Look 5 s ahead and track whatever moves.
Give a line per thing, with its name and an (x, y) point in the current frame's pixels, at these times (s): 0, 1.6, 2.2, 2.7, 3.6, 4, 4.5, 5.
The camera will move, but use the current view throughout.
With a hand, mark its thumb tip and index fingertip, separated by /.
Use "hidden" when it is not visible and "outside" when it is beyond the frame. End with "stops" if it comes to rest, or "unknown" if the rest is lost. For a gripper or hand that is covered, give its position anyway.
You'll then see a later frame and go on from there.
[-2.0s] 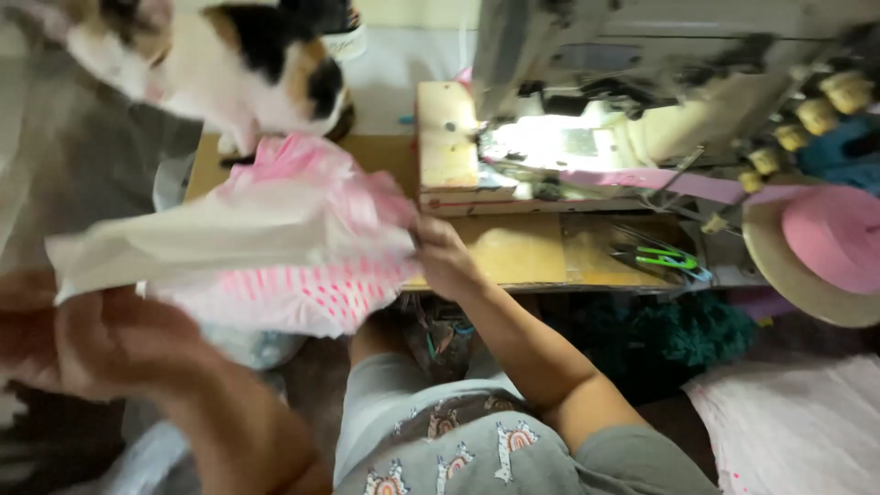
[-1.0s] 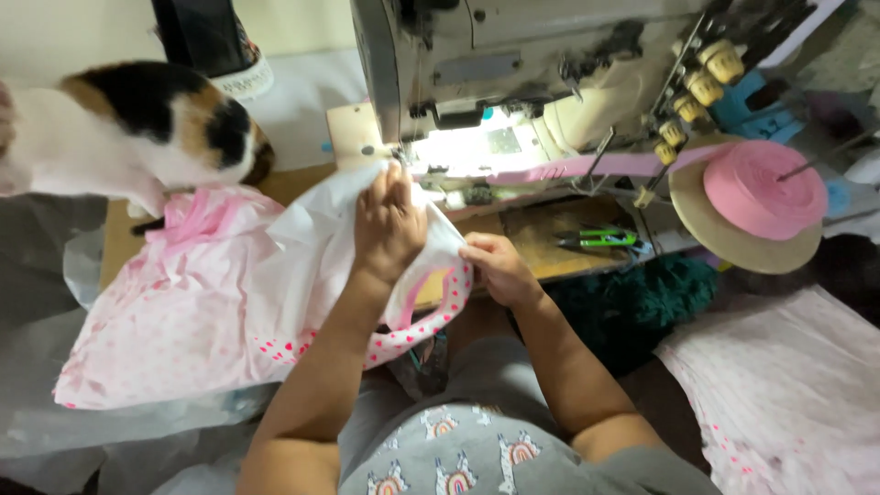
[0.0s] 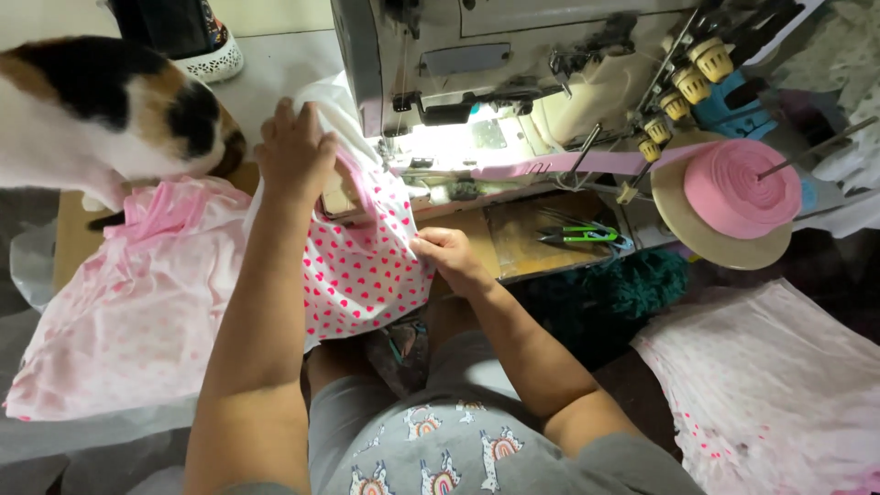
white garment with pink hearts: (355, 234) (291, 157) stops
white garment with pink hearts: (126, 302) (169, 313) (178, 310) (342, 283) (347, 262) (373, 254) (361, 248) (359, 233)
left hand: (331, 145)/(315, 117) (320, 362)/(304, 345) (239, 412)/(228, 420) (374, 222)/(385, 194) (402, 205)/(394, 172) (345, 270)/(352, 242) (371, 238)/(367, 204) (345, 167)/(352, 140)
right hand: (412, 244)/(412, 249) (298, 267)/(298, 270) (307, 300)/(285, 270) (427, 263)/(417, 255) (447, 237)/(447, 239) (439, 234)/(434, 216) (435, 270)/(442, 276) (423, 258)/(425, 269)

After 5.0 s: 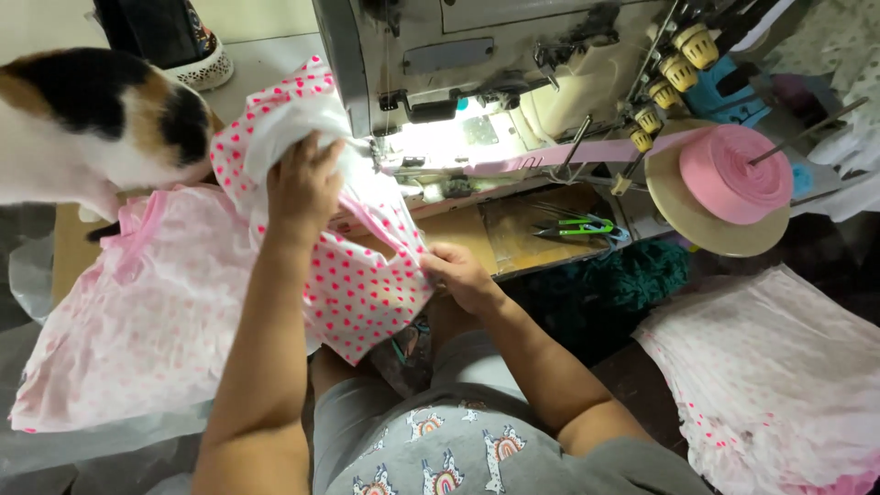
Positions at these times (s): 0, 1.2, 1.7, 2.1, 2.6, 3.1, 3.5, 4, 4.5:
white garment with pink hearts: (351, 234) (304, 199) (320, 221) (326, 222) (330, 216) (311, 177) (299, 165) (294, 167) (294, 134)
white garment with pink hearts: (137, 309) (137, 309) (137, 309) (137, 309) (137, 309) (137, 309) (137, 309) (137, 309) (116, 348)
thin white fabric strip: hidden (390, 233) (414, 357) (362, 336) (306, 312) (259, 211) (206, 161) hidden hidden
left hand: (334, 169)/(340, 141) (351, 224)/(364, 218) (344, 444)/(353, 455) (279, 260)/(251, 240) (335, 294)/(345, 284) (287, 170)/(298, 166) (252, 151)/(263, 141) (172, 242)/(177, 199) (283, 351)/(289, 342)
right hand: (415, 256)/(417, 267) (424, 254)/(423, 219) (451, 216)/(410, 214) (413, 239)/(412, 214) (429, 256)/(420, 241) (398, 201)/(384, 186) (348, 250)/(333, 237) (228, 172)/(224, 169) (265, 239)/(249, 237)

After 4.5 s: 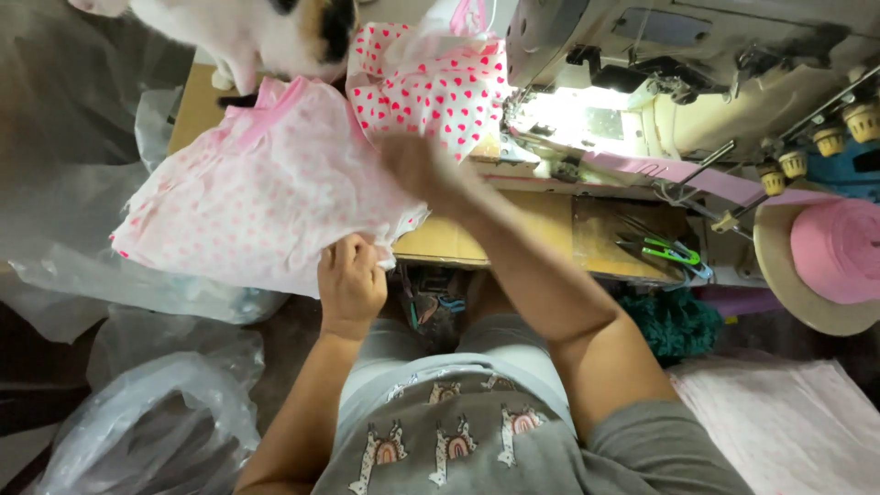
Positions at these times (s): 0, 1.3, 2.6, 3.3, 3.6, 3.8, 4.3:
white garment with pink hearts: (261, 199) (275, 190) (470, 194) (483, 171) (479, 163) (499, 144) (483, 154)
left hand: (366, 264)/(374, 258) (291, 278)/(279, 277) (518, 163)/(517, 128) (452, 143)/(442, 110) (452, 91)/(451, 54) (467, 211)/(488, 168) (447, 238)/(483, 214)
right hand: (391, 154)/(377, 147) (340, 249)/(340, 194) (543, 226)/(540, 234) (515, 239)/(512, 247) (513, 204)/(511, 209) (517, 217)/(516, 209) (531, 230)/(535, 206)

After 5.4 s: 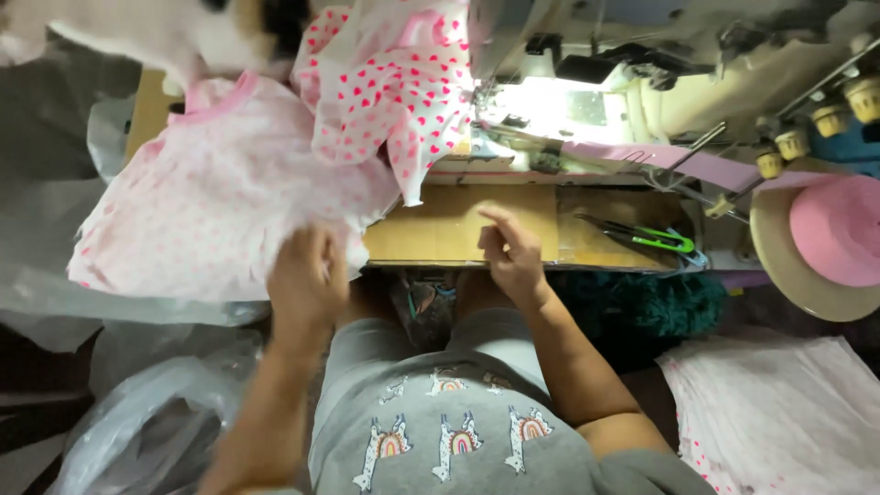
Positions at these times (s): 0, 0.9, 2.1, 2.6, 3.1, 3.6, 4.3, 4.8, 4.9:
white garment with pink hearts: (227, 193) (217, 206) (263, 233) (400, 218) (412, 215) (411, 211) (409, 206) (414, 197) (422, 179)
left hand: (336, 243)/(329, 246) (326, 277)/(321, 273) (350, 145)/(342, 128) (453, 169)/(470, 140) (454, 103)/(458, 105) (479, 162)/(486, 132) (486, 156)/(482, 118) (408, 201)/(400, 172) (420, 168)/(402, 133)
right hand: (485, 230)/(476, 203) (364, 214)/(354, 192) (423, 257)/(412, 228) (491, 240)/(492, 245) (482, 249)/(482, 253) (489, 242)/(490, 246) (507, 221)/(505, 225) (498, 239)/(498, 247) (495, 236)/(494, 244)

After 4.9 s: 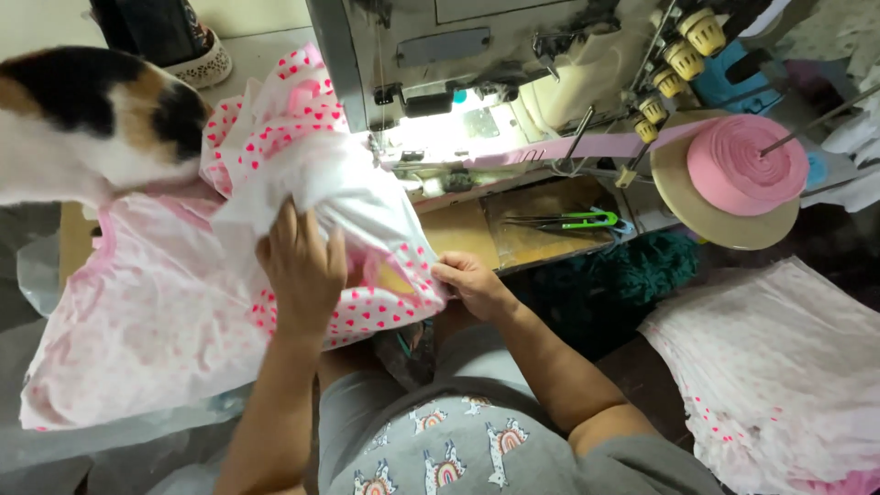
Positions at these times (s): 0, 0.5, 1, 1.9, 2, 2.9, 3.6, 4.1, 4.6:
white garment with pink hearts: (337, 241) (322, 223) (307, 198) (287, 156) (287, 156) (287, 156) (287, 156) (287, 156) hidden
white garment with pink hearts: (137, 316) (137, 316) (137, 316) (137, 331) (143, 330) (320, 289) (349, 264) (342, 234) (332, 219)
left hand: (335, 230)/(309, 204) (321, 181)/(306, 148) (320, 255)/(344, 225) (290, 357)/(281, 345) (284, 355)/(282, 351) (378, 227)/(389, 201) (381, 213)/(374, 198) (324, 190)/(290, 157) (360, 266)/(374, 231)
right hand: (430, 269)/(432, 277) (413, 254)/(406, 248) (411, 242)/(402, 214) (301, 279)/(291, 278) (301, 277)/(284, 275) (414, 276)/(407, 266) (433, 257)/(434, 251) (421, 268)/(427, 272) (419, 259)/(414, 227)

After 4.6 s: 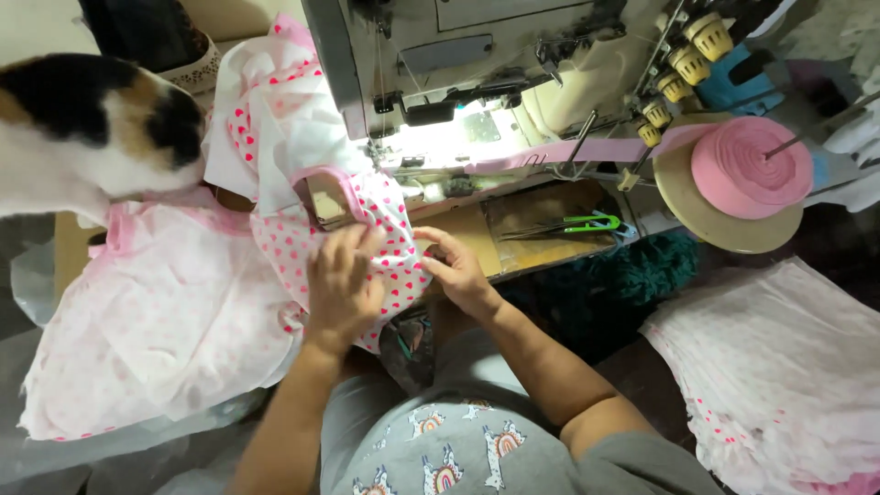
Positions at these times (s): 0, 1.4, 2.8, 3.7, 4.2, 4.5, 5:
white garment with pink hearts: (330, 220) (285, 142) (285, 142) (285, 142) (285, 142) hidden hidden
white garment with pink hearts: (158, 316) (165, 324) (347, 258) (343, 240) (324, 203) (314, 169) (298, 170)
left hand: (359, 267)/(372, 232) (268, 375)/(262, 374) (347, 256)/(350, 242) (336, 227)/(325, 190) (319, 206)/(342, 193) (296, 162)/(313, 138) (250, 359)/(235, 353)
right hand: (418, 260)/(413, 228) (300, 311)/(280, 296) (436, 260)/(439, 266) (416, 254)/(411, 230) (400, 210)/(387, 202) (395, 211)/(385, 194) (326, 293)/(306, 292)

